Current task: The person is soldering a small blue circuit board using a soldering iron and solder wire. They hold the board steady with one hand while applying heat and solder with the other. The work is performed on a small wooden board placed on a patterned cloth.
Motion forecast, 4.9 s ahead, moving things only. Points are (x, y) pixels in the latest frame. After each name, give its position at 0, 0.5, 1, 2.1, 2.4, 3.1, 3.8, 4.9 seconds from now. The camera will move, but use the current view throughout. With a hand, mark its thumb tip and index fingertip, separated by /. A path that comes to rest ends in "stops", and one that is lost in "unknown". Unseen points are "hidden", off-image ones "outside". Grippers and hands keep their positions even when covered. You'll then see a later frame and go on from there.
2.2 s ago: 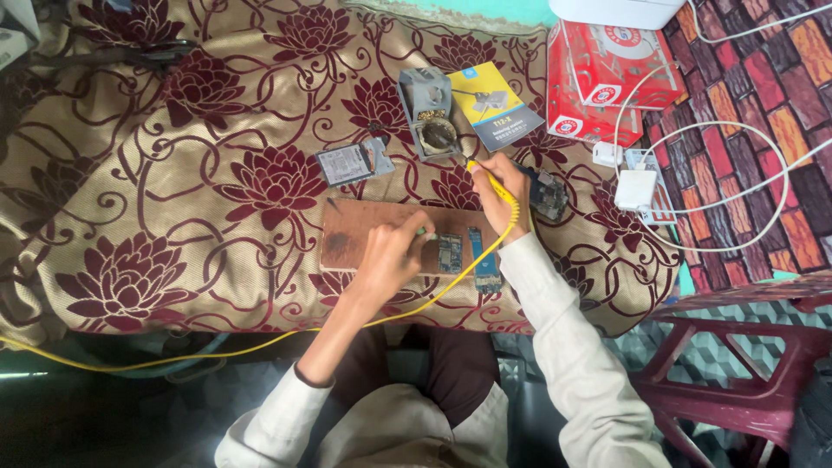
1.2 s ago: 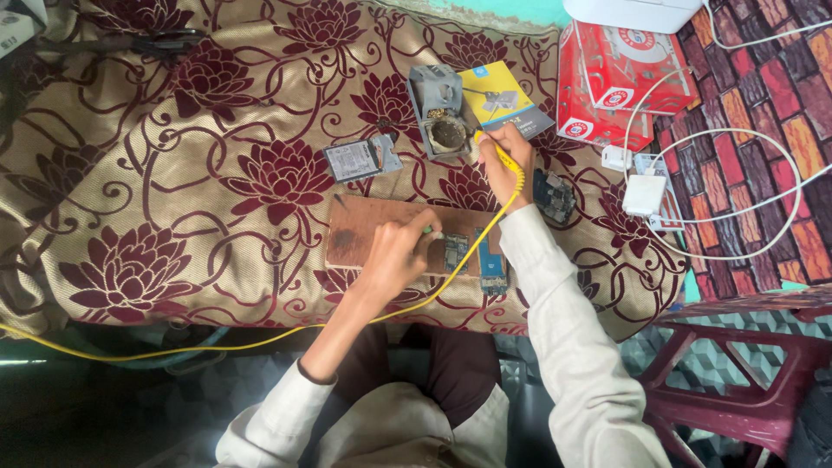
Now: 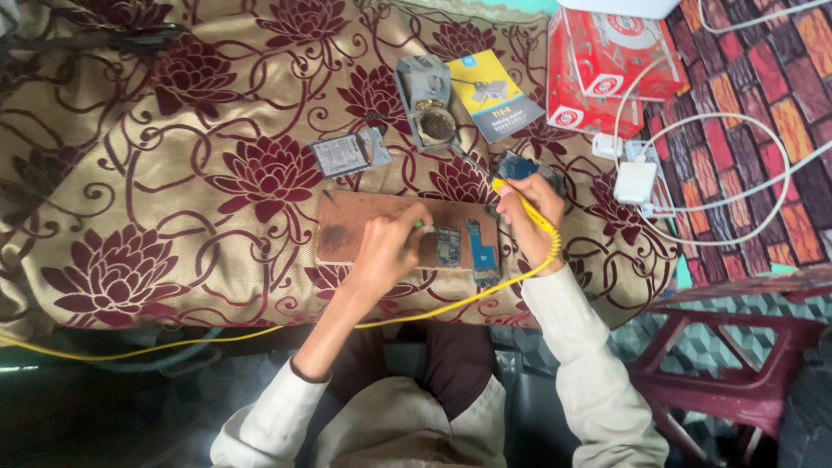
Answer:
yellow soldering iron: (499, 186) (463, 130) (456, 107) (493, 176) (524, 256) (518, 267) (517, 257) (519, 288)
right hand: (505, 192)/(505, 191) (467, 130)/(472, 134) (453, 100)/(463, 111) (502, 181)/(501, 183) (537, 260)/(532, 263) (531, 275)/(526, 272) (532, 261)/(524, 261) (532, 296)/(527, 288)

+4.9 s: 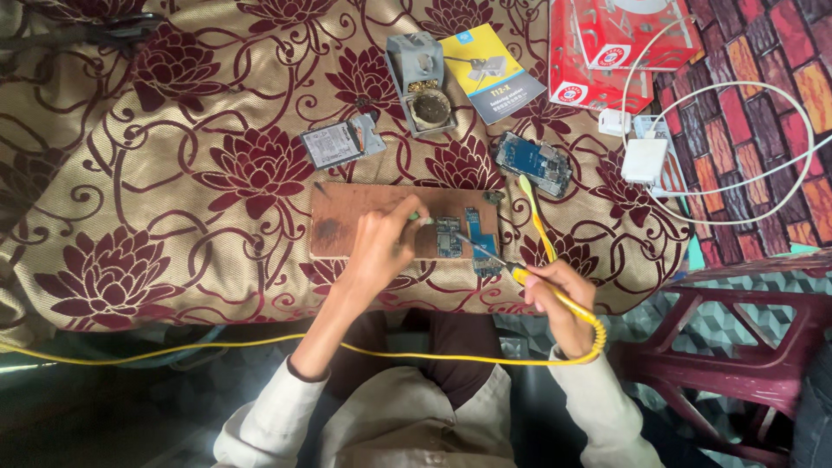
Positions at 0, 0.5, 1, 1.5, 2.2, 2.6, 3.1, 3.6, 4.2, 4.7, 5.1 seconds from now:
yellow soldering iron: (520, 276) (508, 276) (510, 275) (508, 277) stops
small green-handled tool: (416, 217) (415, 218) (418, 218) (416, 218) (415, 218) (415, 218) (414, 216) (415, 216) (402, 199) (399, 130) (403, 120)
left hand: (414, 222)/(419, 213) (414, 223)/(419, 215) (415, 223)/(420, 214) (414, 223)/(419, 215) (415, 223)/(420, 215) (412, 224)/(419, 214) (414, 219)/(417, 211) (417, 219)/(416, 213) (418, 202)/(411, 188) (409, 130)/(407, 122) (410, 122)/(407, 112)
right hand: (533, 283)/(528, 276) (519, 285)/(516, 279) (522, 283)/(519, 278) (517, 289)/(517, 284) (513, 288)/(513, 282) stops

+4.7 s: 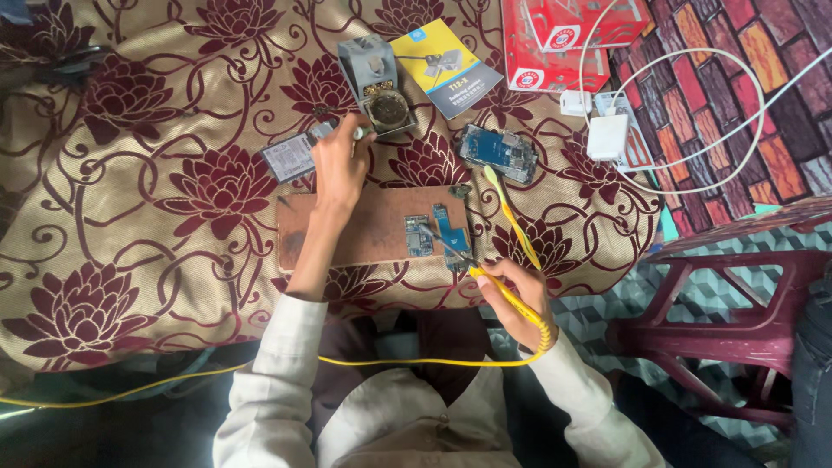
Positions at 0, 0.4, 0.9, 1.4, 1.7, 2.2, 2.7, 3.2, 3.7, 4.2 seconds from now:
small green-handled tool: (358, 134) (360, 123) (369, 109) (393, 106) (394, 116) (396, 130) (398, 142) (380, 183) (386, 170) (369, 220)
grey soldering stand with round cleaning tin: (377, 87) (377, 87) (377, 87) (377, 87) (377, 88) (376, 88) (376, 93) (376, 128) (369, 128) (369, 128)
left hand: (367, 132)/(364, 125) (367, 124)/(363, 115) (373, 116)/(369, 97) (385, 139)/(399, 98) (389, 139)/(406, 117) (379, 141)/(384, 129) (380, 142)/(393, 129) (355, 177)/(383, 166) (397, 183)/(396, 171) (397, 226)/(393, 218)

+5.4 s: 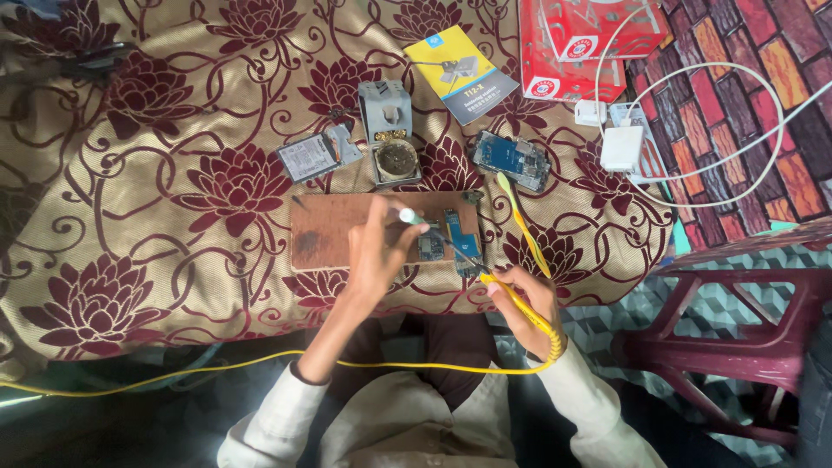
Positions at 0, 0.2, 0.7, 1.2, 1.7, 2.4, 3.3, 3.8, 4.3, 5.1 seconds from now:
left hand: (424, 225)/(401, 206) (422, 222)/(409, 204) (425, 222)/(420, 199) (416, 222)/(410, 211) (414, 220)/(411, 201) (428, 229)/(413, 197) (419, 225)/(414, 210) stops

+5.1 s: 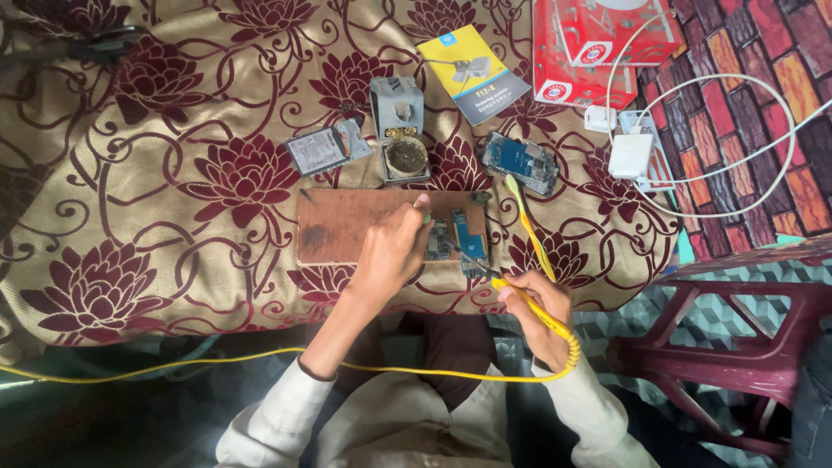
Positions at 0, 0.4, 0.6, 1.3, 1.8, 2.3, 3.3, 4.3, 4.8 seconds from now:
yellow soldering iron: (499, 283) (495, 283) (494, 283) (494, 284) (493, 285) (494, 284) (454, 160) (451, 177) (523, 254)
right hand: (509, 294)/(507, 287) (504, 292)/(503, 289) (502, 294)/(503, 288) (500, 294)/(503, 287) (501, 293)/(503, 286) (501, 294)/(504, 288) (458, 163)/(460, 163) (458, 178)/(457, 180) (538, 260)/(531, 258)

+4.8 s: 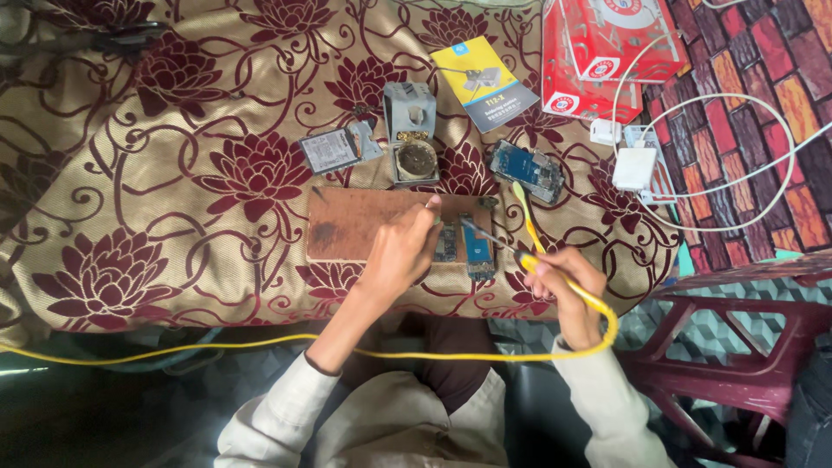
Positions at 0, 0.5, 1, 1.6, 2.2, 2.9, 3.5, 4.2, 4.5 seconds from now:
yellow soldering iron: (528, 261) (505, 293) (499, 295) (508, 292) (513, 292) (510, 295) (505, 295) (513, 288) (509, 289)
right hand: (542, 267)/(535, 265) (510, 306)/(513, 293) (504, 307)/(507, 297) (515, 305)/(515, 294) (524, 304)/(521, 292) (518, 310)/(519, 297) (513, 310)/(513, 296) (522, 301)/(521, 288) (518, 302)/(518, 289)

